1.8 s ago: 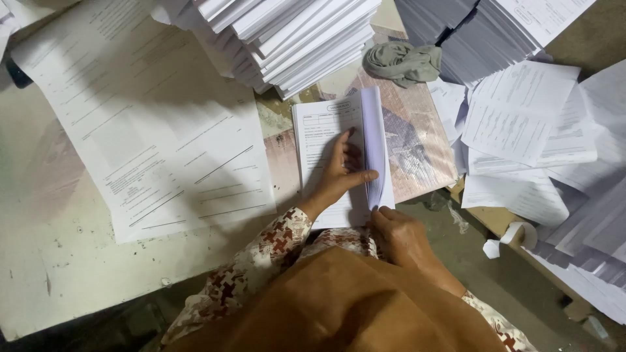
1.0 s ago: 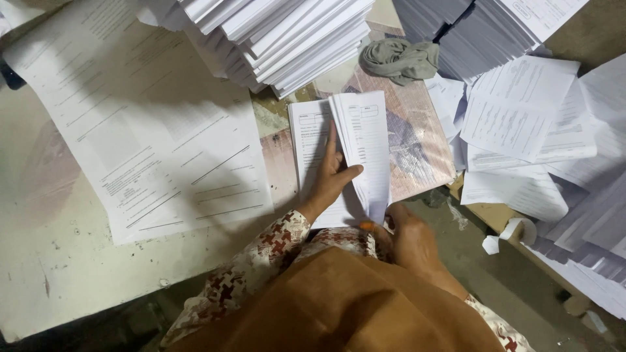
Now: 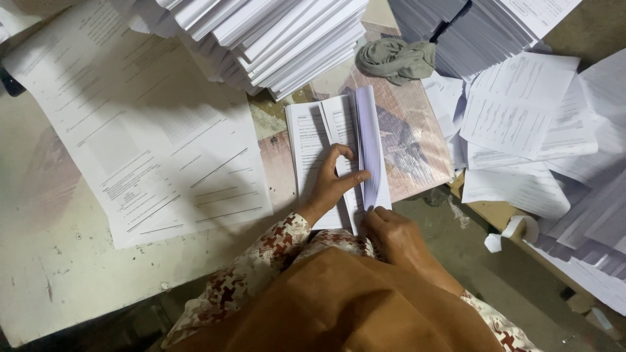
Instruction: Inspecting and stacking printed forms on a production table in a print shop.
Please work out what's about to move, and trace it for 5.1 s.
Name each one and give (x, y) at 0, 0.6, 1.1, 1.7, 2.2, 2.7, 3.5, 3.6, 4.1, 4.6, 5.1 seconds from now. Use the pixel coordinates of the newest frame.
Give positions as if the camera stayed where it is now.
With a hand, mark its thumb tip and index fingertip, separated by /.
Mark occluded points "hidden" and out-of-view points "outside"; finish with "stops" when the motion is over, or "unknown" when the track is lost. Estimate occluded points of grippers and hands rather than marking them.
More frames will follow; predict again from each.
left hand: (370, 176)/(352, 162) (364, 171)/(348, 155) (353, 172)/(364, 143) (372, 176)/(351, 135) (355, 169)/(342, 122) (372, 177)/(352, 135) (353, 167)/(360, 135) (360, 172)/(359, 135) (371, 174)/(352, 136) (355, 167)/(353, 127) (374, 176)/(356, 134)
right hand: (367, 224)/(368, 218) (365, 225)/(370, 222) (371, 226)/(383, 222) (366, 224)/(368, 217) (366, 228)/(384, 218) (366, 224)/(365, 216) (370, 225)/(382, 222) (366, 226)/(372, 221) (366, 222)/(363, 214) (368, 222)/(390, 223) (365, 223)/(366, 213)

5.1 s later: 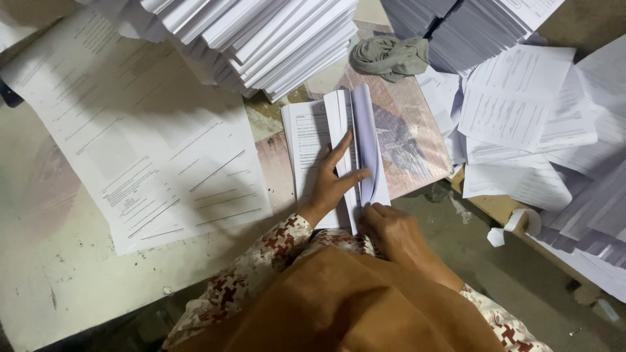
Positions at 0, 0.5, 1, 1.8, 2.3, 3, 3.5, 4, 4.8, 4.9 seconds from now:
left hand: (371, 173)/(351, 132) (363, 168)/(348, 131) (360, 172)/(353, 129) (362, 165)/(348, 129) (355, 167)/(355, 133) (367, 172)/(345, 130) (361, 169)/(343, 133) (352, 172)/(354, 139) (359, 172)/(344, 137) (354, 166)/(340, 129)
right hand: (364, 221)/(364, 211) (365, 225)/(367, 215) (362, 221)/(367, 215) (368, 221)/(369, 218) (376, 219)/(390, 217) (365, 222)/(364, 220) (362, 220)/(364, 220) (372, 224)/(377, 218) (366, 221)/(369, 219) (365, 224)/(377, 219)

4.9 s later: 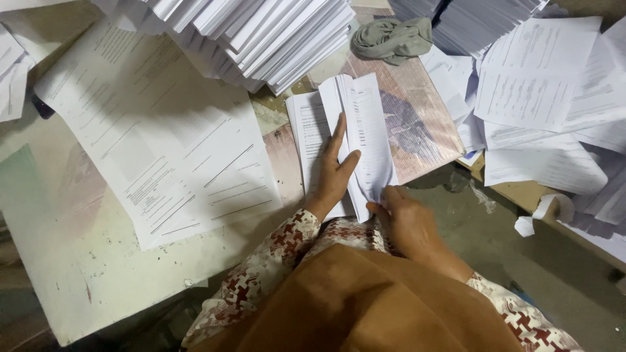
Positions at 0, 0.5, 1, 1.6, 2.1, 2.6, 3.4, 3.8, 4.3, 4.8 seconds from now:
left hand: (357, 151)/(341, 115) (372, 157)/(351, 118) (354, 154)/(340, 122) (345, 152)/(332, 122) (363, 160)/(337, 121) (361, 158)/(339, 123) (365, 157)/(343, 120) (364, 155)/(342, 120) (357, 149)/(338, 116) (365, 156)/(345, 120)
right hand: (372, 209)/(384, 204) (374, 207)/(374, 209) (381, 208)/(383, 205) (378, 209)/(382, 206) (362, 206)/(363, 206) (367, 205)/(369, 204) (367, 207)/(367, 204) (367, 206)/(366, 204) (366, 202)/(392, 198) (368, 201)/(368, 197)

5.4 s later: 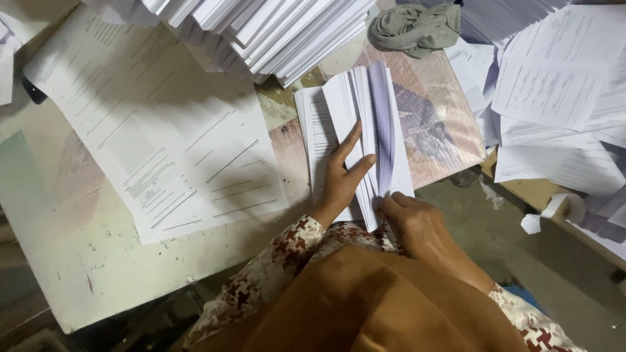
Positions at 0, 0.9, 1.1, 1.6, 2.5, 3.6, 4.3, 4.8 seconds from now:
left hand: (376, 158)/(359, 124) (386, 163)/(363, 121) (387, 162)/(363, 121) (366, 159)/(358, 117) (383, 163)/(362, 121) (386, 165)/(364, 124) (367, 159)/(354, 117) (386, 166)/(366, 125)
right hand: (382, 215)/(382, 209) (385, 211)/(385, 212) (384, 212)/(384, 209) (380, 208)/(406, 209) (387, 211)/(387, 212) (382, 212)/(386, 214) (377, 213)/(403, 211) (383, 214)/(385, 217)

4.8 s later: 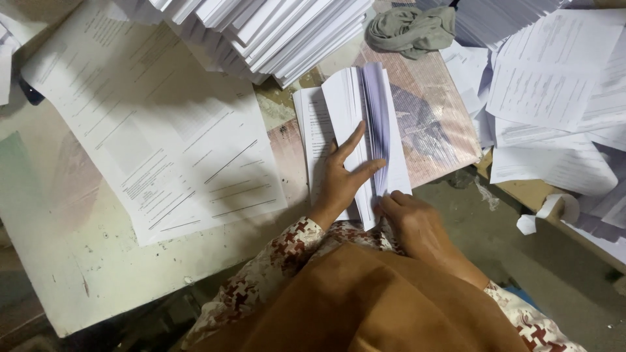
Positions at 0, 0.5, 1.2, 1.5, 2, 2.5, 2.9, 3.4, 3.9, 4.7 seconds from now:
left hand: (383, 164)/(363, 124) (381, 161)/(360, 122) (385, 164)/(365, 121) (384, 161)/(363, 122) (365, 158)/(356, 118) (388, 164)/(366, 124) (386, 163)/(366, 125) (380, 161)/(365, 123) (371, 165)/(371, 126) (384, 160)/(364, 122)
right hand: (381, 212)/(382, 215) (380, 211)/(384, 213) (382, 210)/(386, 214) (382, 210)/(385, 211) (380, 208)/(396, 207) (379, 211)/(385, 215) stops

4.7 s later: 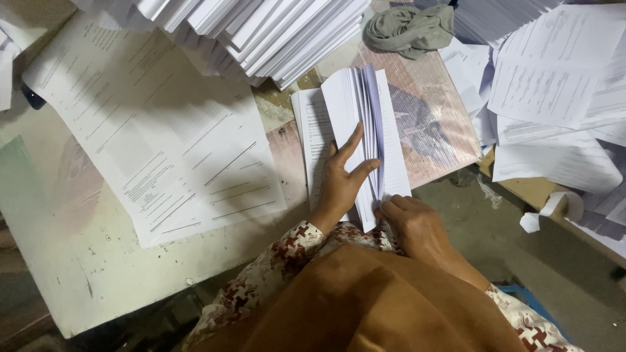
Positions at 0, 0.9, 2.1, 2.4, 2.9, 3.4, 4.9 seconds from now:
left hand: (382, 161)/(362, 124) (368, 162)/(374, 135) (390, 163)/(366, 124) (386, 161)/(367, 128) (369, 165)/(376, 134) (390, 164)/(368, 124) (385, 164)/(364, 126)
right hand: (379, 212)/(385, 218) (398, 206)/(414, 200) (383, 211)/(389, 213) (381, 210)/(388, 212) (390, 209)/(402, 209) (383, 210)/(389, 214) (385, 212)/(389, 216)

